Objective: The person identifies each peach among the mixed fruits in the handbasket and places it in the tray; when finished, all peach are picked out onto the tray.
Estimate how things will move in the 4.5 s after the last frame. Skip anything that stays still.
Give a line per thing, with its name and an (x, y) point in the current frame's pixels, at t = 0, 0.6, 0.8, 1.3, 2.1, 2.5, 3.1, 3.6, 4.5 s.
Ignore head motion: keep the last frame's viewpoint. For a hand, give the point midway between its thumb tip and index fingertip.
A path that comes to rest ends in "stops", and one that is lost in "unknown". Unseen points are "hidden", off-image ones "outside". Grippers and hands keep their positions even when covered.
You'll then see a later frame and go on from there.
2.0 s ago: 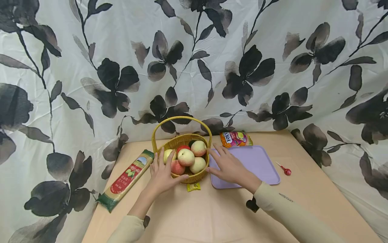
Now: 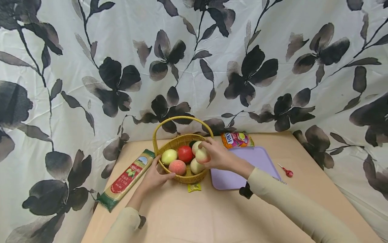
pink and cream peach: (203, 156) (226, 174) (226, 178) (221, 180) stops
right hand: (199, 159) (223, 175) (222, 179) (216, 183) (215, 181) (210, 173) (176, 164) (173, 170) (172, 166)

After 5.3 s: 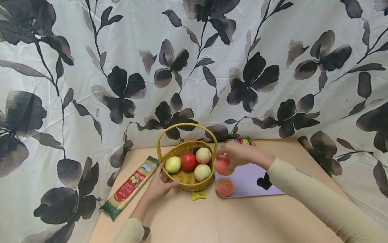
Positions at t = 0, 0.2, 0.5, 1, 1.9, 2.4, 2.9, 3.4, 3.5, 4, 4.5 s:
pink and cream peach: (224, 165) (241, 169) (247, 181) (243, 185) stops
right hand: (221, 168) (238, 173) (244, 183) (240, 187) (239, 189) (217, 170) (194, 158) (198, 156) (199, 156) (191, 157) (194, 161)

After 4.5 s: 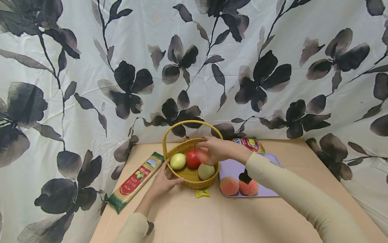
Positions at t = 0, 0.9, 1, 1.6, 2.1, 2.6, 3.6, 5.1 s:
pink and cream peach: (206, 156) (265, 173) (267, 175) (267, 185) stops
right hand: (200, 159) (259, 176) (262, 178) (264, 188) (263, 187) (263, 187) (204, 168) (201, 175)

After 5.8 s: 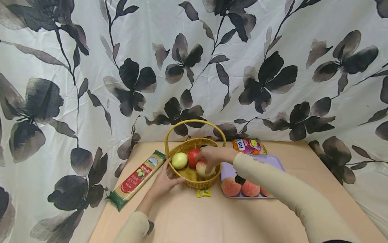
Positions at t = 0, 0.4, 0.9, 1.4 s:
pink and cream peach: (206, 168) (217, 161) (260, 159) (286, 175)
right hand: (200, 170) (215, 162) (256, 162) (283, 177)

